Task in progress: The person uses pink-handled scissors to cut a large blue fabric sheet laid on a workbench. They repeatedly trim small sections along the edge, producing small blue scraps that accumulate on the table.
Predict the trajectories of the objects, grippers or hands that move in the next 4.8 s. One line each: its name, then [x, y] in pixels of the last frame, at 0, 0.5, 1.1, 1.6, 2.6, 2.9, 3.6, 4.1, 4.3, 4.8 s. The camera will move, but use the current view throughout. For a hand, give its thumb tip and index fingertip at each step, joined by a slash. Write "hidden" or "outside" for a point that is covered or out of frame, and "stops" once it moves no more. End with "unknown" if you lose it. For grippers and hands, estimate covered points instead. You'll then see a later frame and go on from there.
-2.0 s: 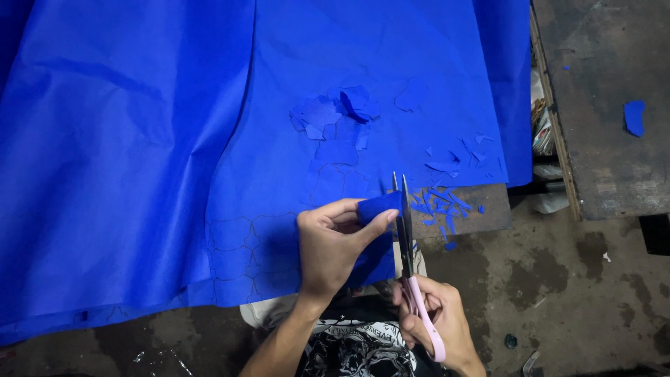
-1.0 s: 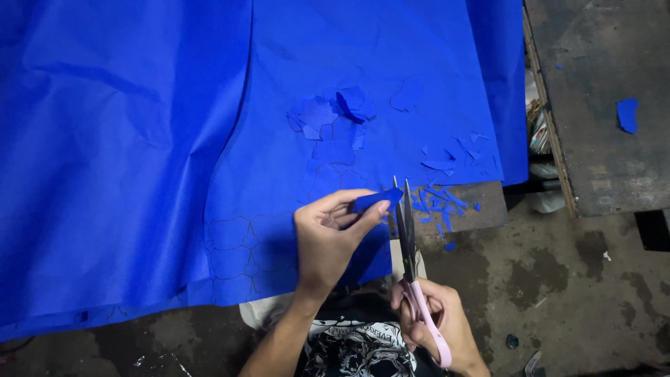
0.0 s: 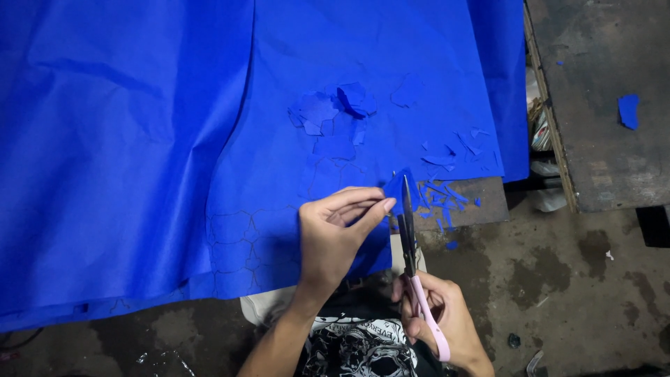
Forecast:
pink-handled scissors: [411, 266] [411, 267] [410, 268] [409, 268] [484, 179] [472, 156] [474, 161] [415, 237] [401, 251] [397, 253]
small blue fabric piece: [401, 193] [407, 197] [407, 197] [406, 197] [389, 192] [391, 189] [389, 188] [379, 183] stops
left hand: [391, 205]/[384, 195] [396, 207]/[381, 198] [397, 209]/[380, 199] [396, 208]/[379, 199] [384, 201]/[377, 186] [388, 200]/[382, 187] [387, 198]/[382, 185] [377, 190]/[365, 178] [378, 191]/[369, 179] [375, 189]/[372, 182]
right hand: [406, 329]/[394, 304] [405, 332]/[395, 303] [394, 328]/[396, 306] [406, 328]/[395, 306] [415, 221]/[433, 200] [412, 199]/[434, 182] [410, 205]/[430, 186] [388, 294]/[394, 273] [388, 303]/[394, 295] [382, 297]/[390, 295]

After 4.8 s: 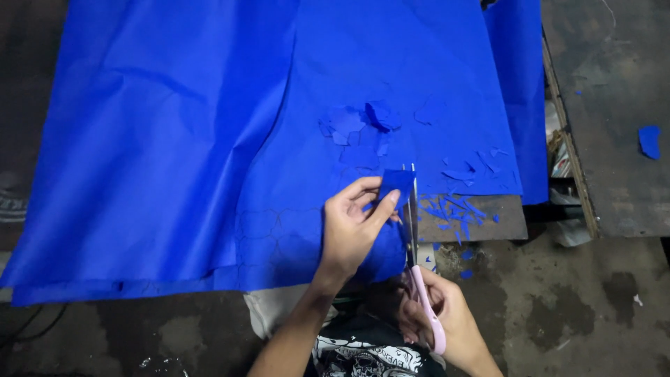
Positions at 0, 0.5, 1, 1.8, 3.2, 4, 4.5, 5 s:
pink-handled scissors: [414, 259] [416, 264] [416, 263] [408, 201] [412, 209] stops
small blue fabric piece: [397, 188] [401, 194] [402, 192] [378, 132] [383, 151] stops
left hand: [397, 194]/[394, 188] [404, 207]/[392, 191] [402, 202]/[396, 188] [383, 144]/[370, 138] [389, 158]/[375, 142] [391, 160]/[376, 146] [391, 161]/[377, 148] [393, 164]/[382, 149]
right hand: [397, 299]/[405, 299] [404, 307]/[398, 304] [402, 301]/[396, 296] [402, 250]/[400, 245] [421, 264]/[406, 249] [431, 264]/[407, 252] [428, 265]/[406, 254] [432, 269]/[409, 256]

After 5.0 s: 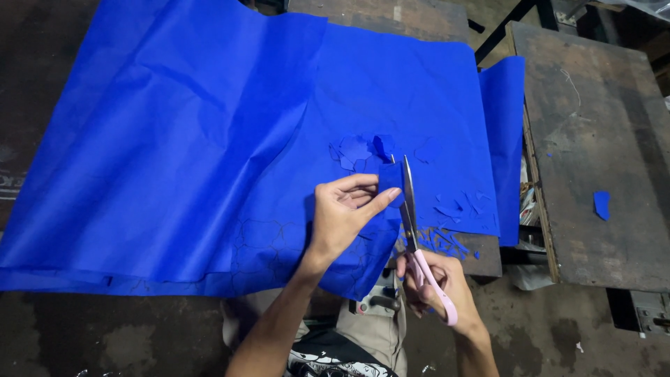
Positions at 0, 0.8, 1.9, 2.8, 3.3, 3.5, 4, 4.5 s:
small blue fabric piece: [390, 184] [392, 186] [391, 186] [391, 194] [391, 194] [392, 196] [394, 199] [396, 202]
left hand: [396, 194]/[387, 179] [397, 197]/[391, 185] [393, 190]/[383, 184] [393, 192]/[383, 193] [393, 191]/[383, 191] [395, 195]/[386, 195] [399, 199]/[390, 202] [401, 201]/[390, 206]
right hand: [427, 293]/[400, 280] [416, 290]/[395, 279] [404, 286]/[395, 278] [402, 289]/[393, 281] [399, 287]/[394, 283] [412, 297]/[391, 282] [402, 290]/[392, 280] [414, 297]/[390, 281]

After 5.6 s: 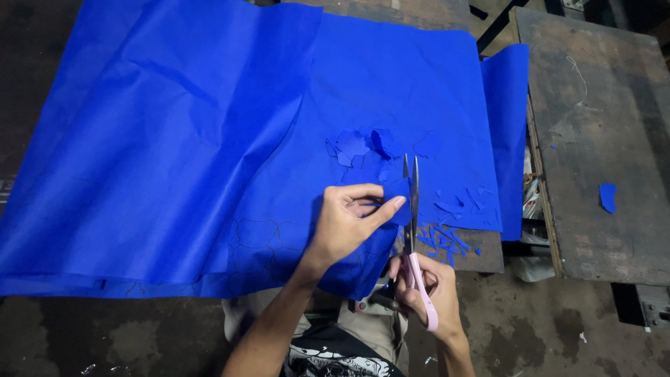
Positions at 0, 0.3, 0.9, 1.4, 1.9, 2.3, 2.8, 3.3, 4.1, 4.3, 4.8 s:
pink-handled scissors: [411, 244] [411, 242] [407, 244] [410, 244] [410, 246] [410, 243] [412, 242] [413, 242] [430, 246] [423, 255] [422, 256]
small blue fabric piece: [397, 201] [397, 201] [393, 205] [396, 207] [397, 207] [402, 210] [409, 211] [409, 212] [401, 204] [401, 206] [400, 211]
left hand: [401, 200]/[391, 206] [402, 200]/[395, 201] [396, 191]/[394, 188] [399, 196]/[398, 189] [399, 194]/[398, 188] [401, 198]/[400, 190] [404, 200]/[403, 193] [406, 200]/[405, 195] [403, 198]/[398, 187] [405, 200]/[401, 188] [408, 205]/[405, 196]
right hand: [407, 295]/[392, 280] [404, 290]/[394, 281] [401, 292]/[392, 281] [411, 299]/[389, 281] [414, 302]/[390, 281] [407, 294]/[392, 278] [406, 293]/[393, 278] [406, 290]/[394, 279] [422, 299]/[408, 280] [413, 300]/[403, 288] [423, 310]/[404, 288]

